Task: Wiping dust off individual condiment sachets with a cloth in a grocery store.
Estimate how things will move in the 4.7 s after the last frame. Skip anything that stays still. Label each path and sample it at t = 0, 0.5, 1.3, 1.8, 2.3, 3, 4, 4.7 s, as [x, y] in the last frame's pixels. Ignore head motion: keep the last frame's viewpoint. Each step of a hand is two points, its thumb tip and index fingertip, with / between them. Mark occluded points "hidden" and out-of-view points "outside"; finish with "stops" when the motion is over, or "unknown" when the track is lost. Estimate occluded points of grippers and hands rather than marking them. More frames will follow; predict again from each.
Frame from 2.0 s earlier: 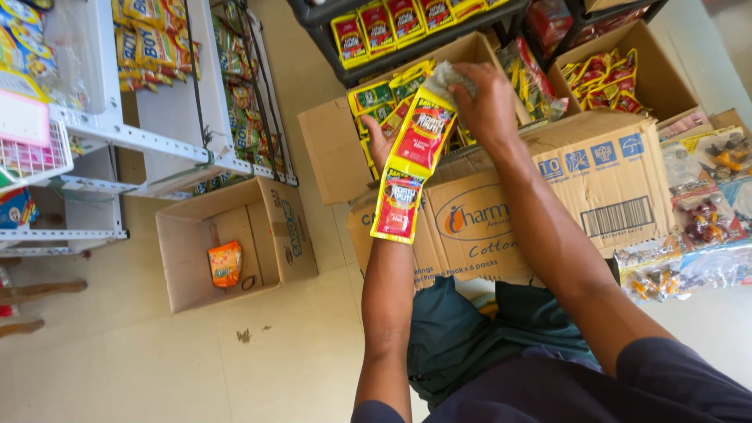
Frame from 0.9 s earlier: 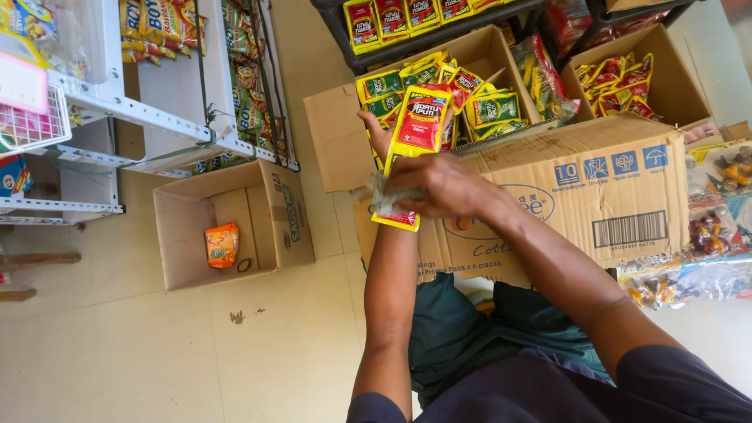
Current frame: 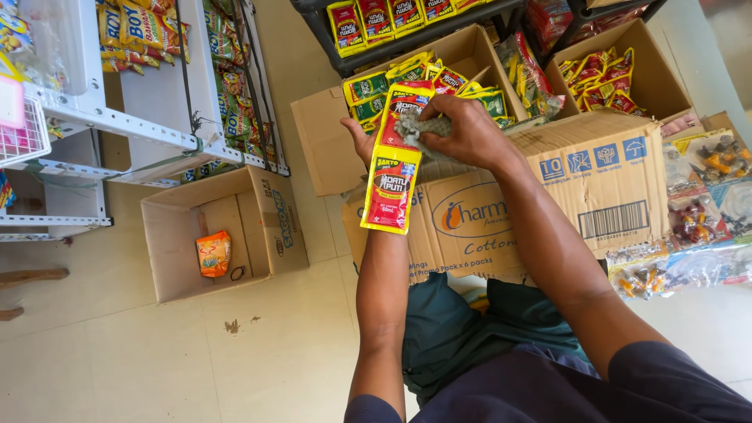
grey-green cloth: [417, 127] [435, 96] [413, 144] [374, 199] [396, 152] [366, 194] [415, 153] [472, 102]
left hand: [342, 119]/[398, 93] [342, 118]/[400, 94] [343, 117]/[401, 91] [343, 113]/[406, 90] [339, 116]/[406, 87] [347, 114]/[406, 92] [347, 111]/[413, 89] [354, 110]/[408, 82]
right hand: [424, 141]/[424, 120] [437, 106]/[448, 87] [417, 154]/[415, 135] [385, 215]/[375, 197] [406, 162]/[397, 141] [382, 200]/[373, 187] [420, 169]/[416, 151] [486, 99]/[470, 92]

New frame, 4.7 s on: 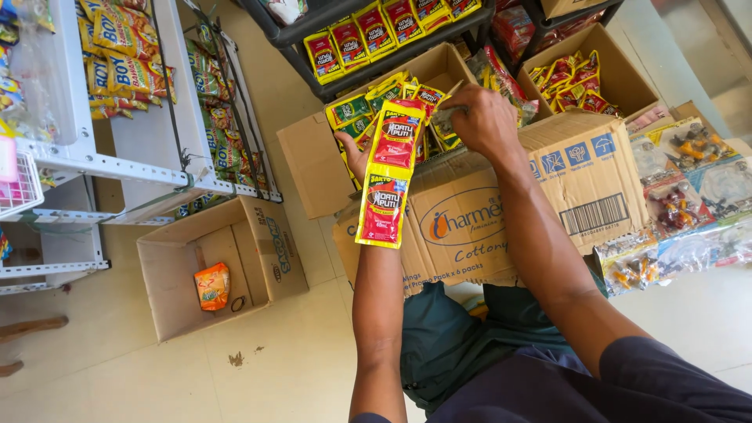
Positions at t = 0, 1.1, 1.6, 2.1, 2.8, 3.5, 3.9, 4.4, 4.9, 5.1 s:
red and yellow sachet strip: [390, 173] [401, 174] [415, 147] [423, 67] [388, 174] [396, 92] [392, 145] [382, 172] [372, 113] [386, 120]
grey-green cloth: [444, 119] hidden hidden hidden [380, 223] [379, 35] [368, 173] [381, 217] [373, 106] [373, 90]
left hand: [333, 135]/[383, 105] [350, 127]/[414, 110] [367, 126]/[405, 114] [369, 125]/[405, 122] [366, 122]/[403, 104] [384, 126]/[412, 124] [375, 127]/[400, 111] [358, 126]/[396, 101] [374, 117]/[394, 109] [375, 120]/[403, 107]
right hand: [458, 115]/[442, 110] [429, 120]/[432, 111] [450, 81]/[451, 72] [406, 13]/[419, 13] [396, 264]/[388, 247] [393, 61]/[396, 60] [383, 201]/[374, 185] [396, 259]/[383, 245] [371, 137]/[380, 128] [369, 119]/[379, 113]

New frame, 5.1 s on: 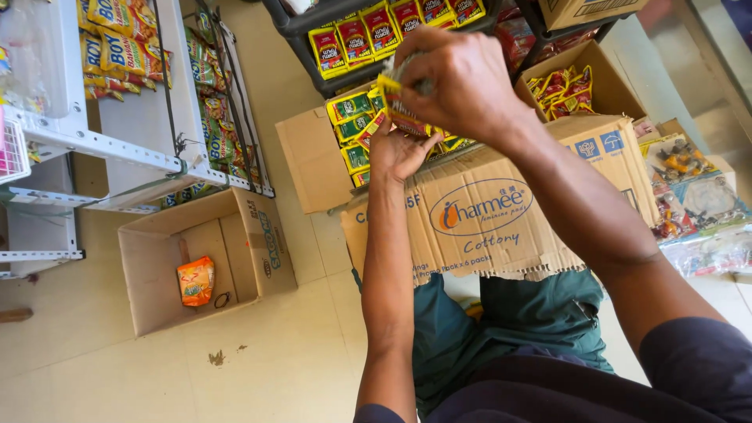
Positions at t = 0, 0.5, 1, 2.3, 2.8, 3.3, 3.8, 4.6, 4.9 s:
red and yellow sachet strip: [403, 108] [389, 158] [396, 153] [403, 158] [403, 159] [402, 156] [400, 167] [397, 167] [397, 157]
grey-green cloth: [402, 71] [378, 212] [369, 172] [375, 191] [388, 81] [395, 218] [375, 144] [379, 143] [374, 183]
left hand: [387, 111]/[416, 100] [371, 109]/[414, 79] [373, 108]/[409, 80] [380, 109]/[415, 78] [377, 116]/[395, 100] [374, 118]/[407, 94] [371, 120]/[391, 106] [370, 116]/[403, 93] [370, 117]/[406, 92]
right hand: [396, 100]/[406, 95] [395, 254]/[385, 238] [391, 184]/[374, 166] [410, 199]/[388, 181] [403, 97]/[393, 83] [411, 211]/[392, 205] [398, 145]/[381, 133] [404, 162]/[384, 148] [399, 197]/[380, 188]

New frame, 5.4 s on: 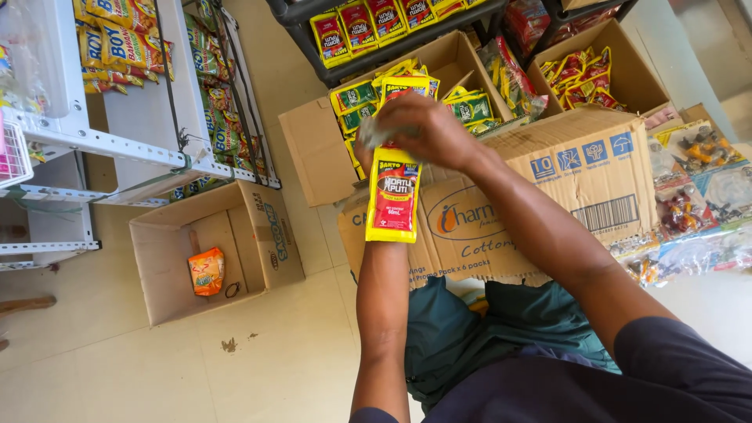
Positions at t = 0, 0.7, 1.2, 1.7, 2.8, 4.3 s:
grey-green cloth: [376, 132] [378, 133] [368, 198] [366, 200] [436, 70] [419, 100]
left hand: [368, 117]/[394, 93] [361, 129]/[379, 111] [362, 118]/[405, 90] [365, 116]/[409, 90] [367, 115]/[397, 96] [376, 116]/[394, 101]
right hand: [397, 157]/[381, 149] [404, 139]/[386, 130] [388, 204]/[371, 193] [392, 210]/[372, 201] [436, 90]/[439, 63] [432, 74]/[417, 43]

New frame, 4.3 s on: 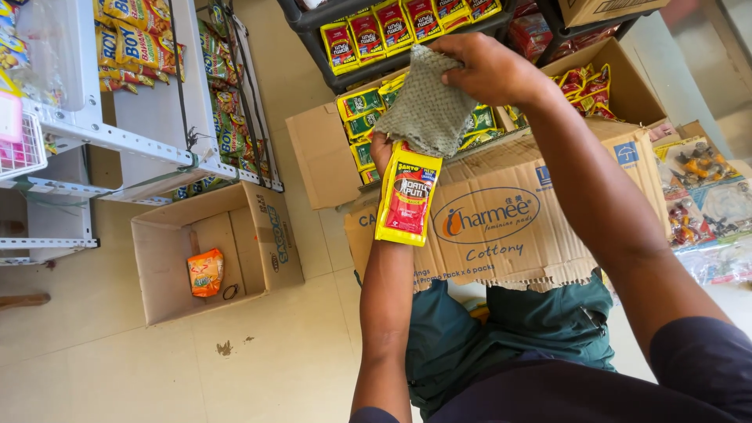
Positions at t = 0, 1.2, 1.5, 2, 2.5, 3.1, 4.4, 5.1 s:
red and yellow sachet strip: [412, 174] [407, 174] [409, 172] [410, 174] [413, 159] stops
grey-green cloth: [428, 103] [431, 117] [433, 108] [425, 107] [415, 123] [409, 82] [408, 121] [398, 167]
right hand: [441, 78]/[427, 49] [449, 81]/[448, 74] [437, 88]/[427, 73] [448, 85]/[427, 68] [428, 118]/[424, 96] [427, 107]/[421, 84] [424, 123]/[424, 109] [421, 173]/[411, 149]

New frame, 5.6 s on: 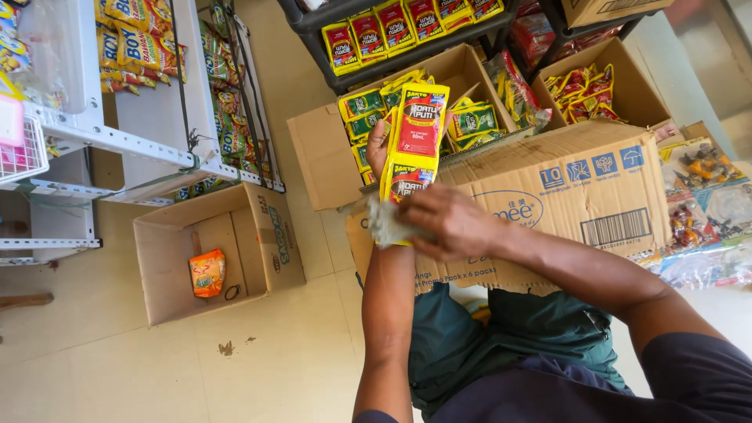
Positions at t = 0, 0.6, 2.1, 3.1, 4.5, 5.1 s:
grey-green cloth: [387, 221] [376, 213] [407, 177] [415, 74] [462, 65] [443, 68]
right hand: [412, 230]/[403, 206] [404, 210]/[381, 192] [434, 193]/[410, 174] [431, 86]/[416, 68] [482, 72]/[473, 56] [445, 94]/[444, 82]

